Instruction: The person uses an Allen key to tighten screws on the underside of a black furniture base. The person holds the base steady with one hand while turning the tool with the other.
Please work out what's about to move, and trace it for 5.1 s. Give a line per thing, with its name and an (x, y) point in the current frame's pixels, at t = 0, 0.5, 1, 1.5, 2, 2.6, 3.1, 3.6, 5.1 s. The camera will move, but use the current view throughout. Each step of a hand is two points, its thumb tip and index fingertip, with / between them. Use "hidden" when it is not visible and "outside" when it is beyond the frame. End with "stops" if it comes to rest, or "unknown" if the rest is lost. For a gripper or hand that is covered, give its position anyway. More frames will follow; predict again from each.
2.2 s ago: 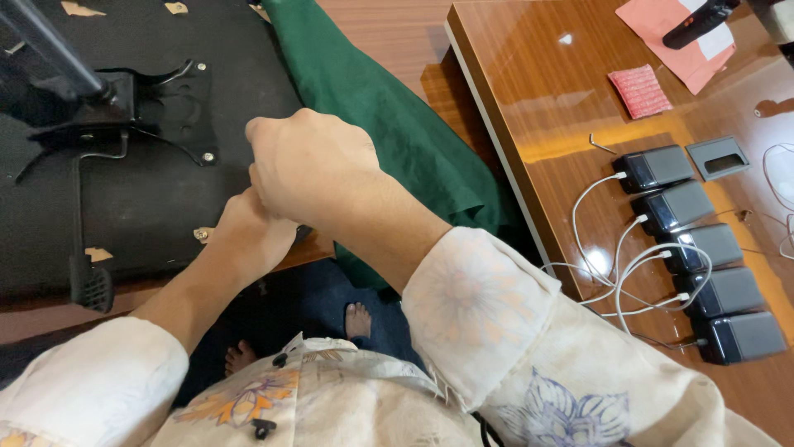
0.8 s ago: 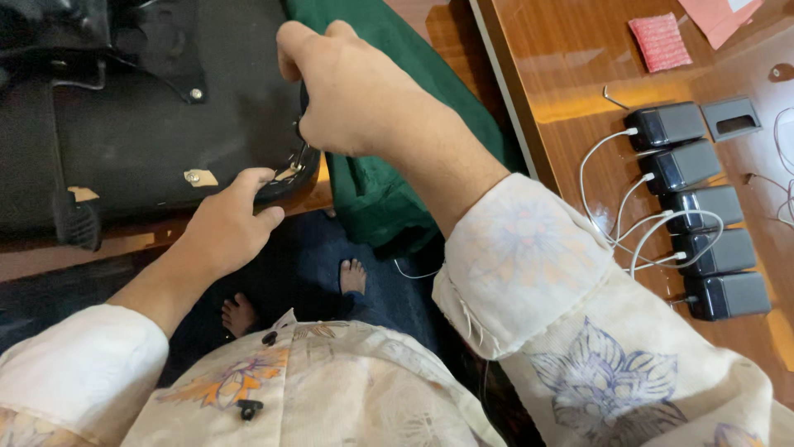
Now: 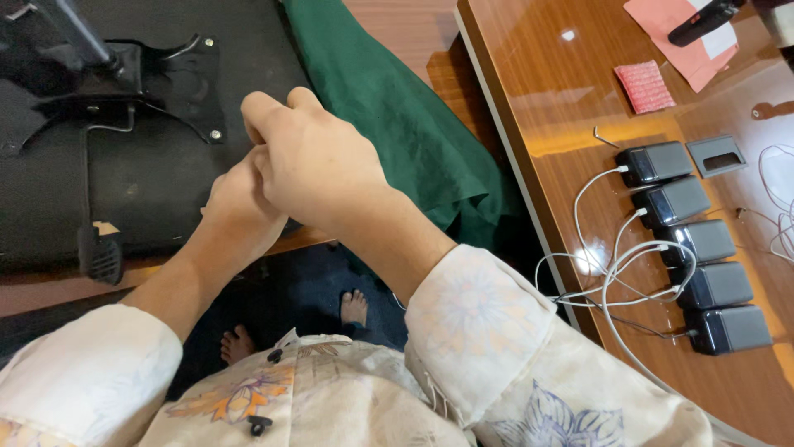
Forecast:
black-handled screwdriver: (285, 148) (272, 149) (283, 177) hidden hidden (270, 148) (283, 149) (275, 146) (287, 188)
left hand: (301, 178)/(285, 154) (293, 188)/(291, 174) (302, 189)/(298, 175) (299, 182)/(290, 168) (294, 189)/(292, 174) (292, 190)/(290, 184) (296, 189)/(291, 184) (296, 186)/(291, 172) (309, 188)/(302, 177)
right hand: (265, 160)/(263, 135) (276, 161)/(279, 143) (286, 180)/(293, 155) (286, 175)/(276, 136) (269, 164)/(277, 137) (262, 159)/(269, 138) (261, 165)/(262, 130) (271, 164)/(271, 142) (306, 192)/(289, 163)

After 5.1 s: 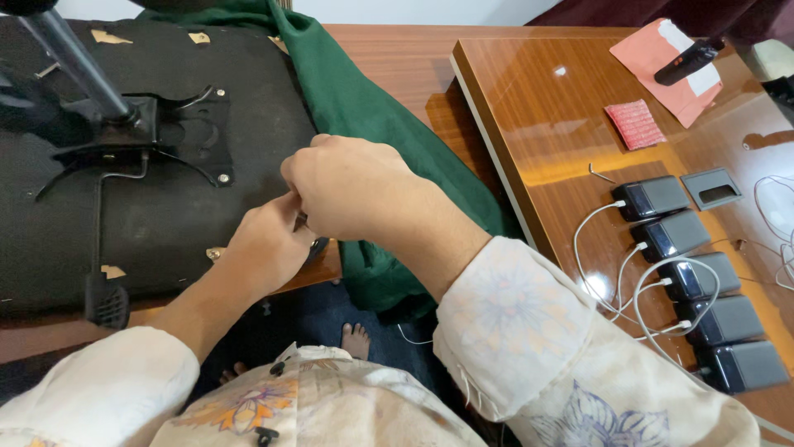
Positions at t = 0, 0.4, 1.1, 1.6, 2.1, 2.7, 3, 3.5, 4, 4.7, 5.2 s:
black-handled screwdriver: (300, 216) (292, 208) (294, 198) (292, 202) (290, 206) (289, 217) (286, 203) (282, 181) (281, 181) hidden hidden
left hand: (320, 216)/(313, 206) (310, 212)/(306, 193) (309, 213)/(303, 193) (305, 224)/(303, 215) (305, 220)/(306, 208) (306, 219)/(304, 204) (302, 223)/(301, 212) (302, 220)/(299, 213) (305, 221)/(295, 206) (301, 227)/(288, 211) (296, 221)/(296, 204)
right hand: (318, 220)/(303, 193) (300, 218)/(286, 174) (302, 212)/(299, 183) (305, 217)/(288, 196) (292, 204)/(282, 194) (294, 209)/(277, 179) (266, 188)/(280, 165) (267, 187)/(285, 170) (270, 191)/(269, 167) (267, 205)/(285, 170) (276, 210)/(250, 175)

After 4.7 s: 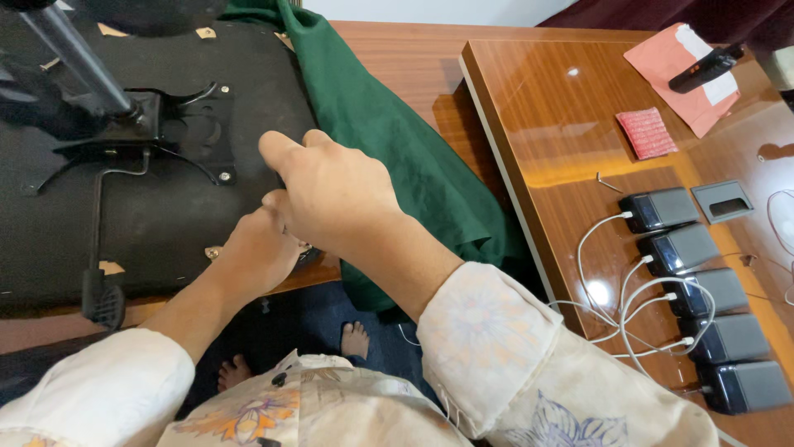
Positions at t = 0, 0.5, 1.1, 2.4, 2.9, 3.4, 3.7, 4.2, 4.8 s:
black-handled screwdriver: hidden hidden (286, 219) (300, 184) (295, 195) (294, 218) (294, 210) (295, 196) (292, 194)
left hand: (305, 226)/(294, 209) (301, 220)/(302, 203) (303, 221)/(300, 198) (306, 220)/(306, 213) (312, 215)/(309, 197) (312, 217)/(311, 197) (322, 227)/(316, 202) (317, 211)/(307, 197) (301, 208)/(311, 197)
right hand: (273, 204)/(292, 170) (282, 209)/(257, 174) (299, 212)/(287, 170) (284, 201)/(317, 171) (296, 216)/(284, 174) (297, 214)/(290, 180) (294, 209)/(298, 179) (295, 208)/(291, 184) (294, 205)/(307, 179)

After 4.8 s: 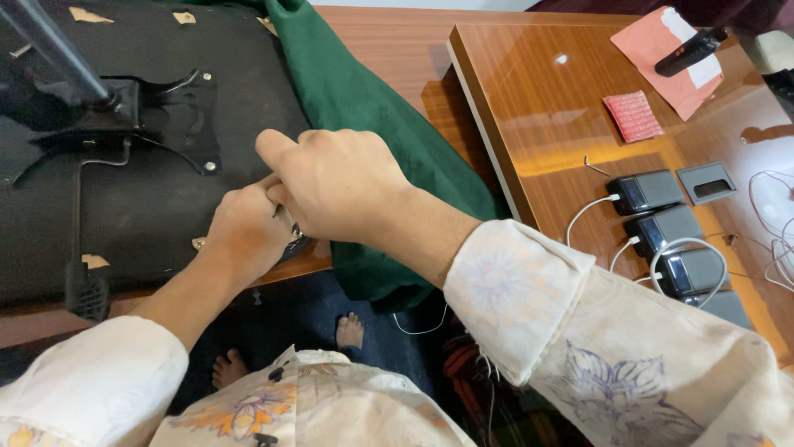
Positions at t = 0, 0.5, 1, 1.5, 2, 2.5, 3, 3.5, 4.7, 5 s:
black-handled screwdriver: (278, 184) (276, 202) (286, 182) (274, 193) (284, 181) (270, 200) (265, 194) hidden (273, 187) (272, 201)
left hand: (288, 198)/(298, 187) (297, 204)/(299, 190) (308, 202)/(296, 180) (293, 197)/(291, 190) (296, 207)/(293, 181) (299, 203)/(289, 184) (289, 204)/(283, 199) (286, 207)/(288, 199) (288, 203)/(290, 183) (291, 202)/(291, 188)
right hand: (280, 193)/(292, 166) (276, 198)/(301, 168) (288, 195)/(288, 164) (278, 192)/(285, 165) (293, 202)/(292, 171) (276, 212)/(273, 167) (274, 213)/(275, 165) (270, 190)/(292, 170) (270, 188)/(291, 167) (266, 174)/(302, 161)

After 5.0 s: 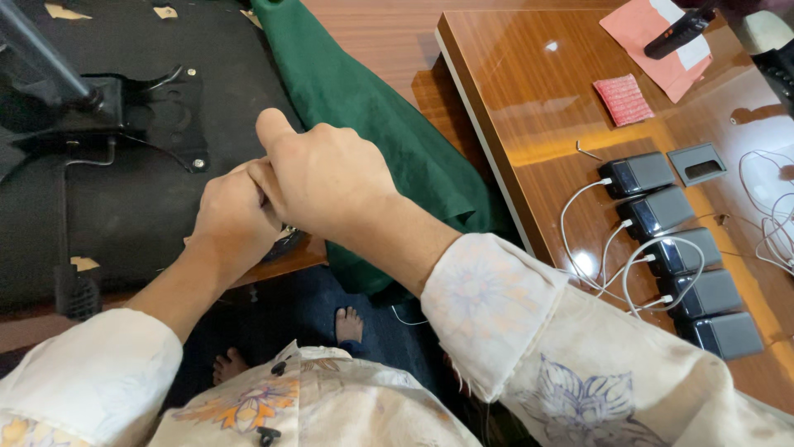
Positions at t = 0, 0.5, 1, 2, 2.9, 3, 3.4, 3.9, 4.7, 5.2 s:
black-handled screwdriver: (264, 194) (284, 173) (276, 182) (282, 181) (285, 177) (285, 180) (283, 190) (285, 185) (289, 176) (285, 183)
left hand: (284, 195)/(283, 181) (289, 193)/(300, 167) (295, 194)/(290, 181) (299, 193)/(300, 162) (303, 195)/(304, 172) (297, 193)/(299, 163) (307, 200)/(296, 190) (303, 198)/(299, 180) stops
right hand: (256, 165)/(292, 151) (278, 167)/(287, 146) (272, 195)/(278, 160) (292, 190)/(290, 162) (287, 181)/(295, 155) (295, 191)/(292, 163) (272, 161)/(309, 152) (273, 180)/(298, 162) (293, 186)/(287, 163) (285, 198)/(287, 164)

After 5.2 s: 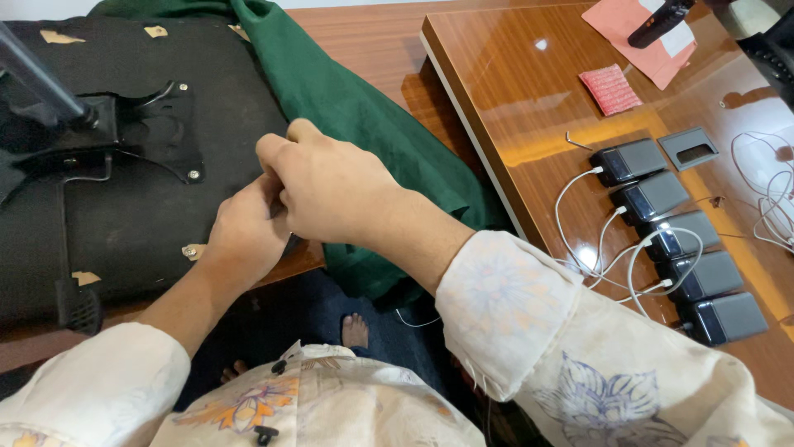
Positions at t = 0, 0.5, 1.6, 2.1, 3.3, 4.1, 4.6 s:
black-handled screwdriver: (279, 194) (280, 199) (270, 207) hidden hidden (250, 193) (262, 199)
left hand: (298, 204)/(294, 184) (303, 207)/(295, 189) (293, 211)/(284, 196) (295, 214)/(284, 195) (292, 210)/(281, 200) (263, 208)/(263, 194) (275, 209)/(275, 197)
right hand: (279, 209)/(279, 175) (275, 188)/(293, 171) (266, 190)/(292, 176) (261, 201)/(273, 166) (243, 184)/(271, 166) (258, 210)/(242, 183) (264, 224)/(252, 182)

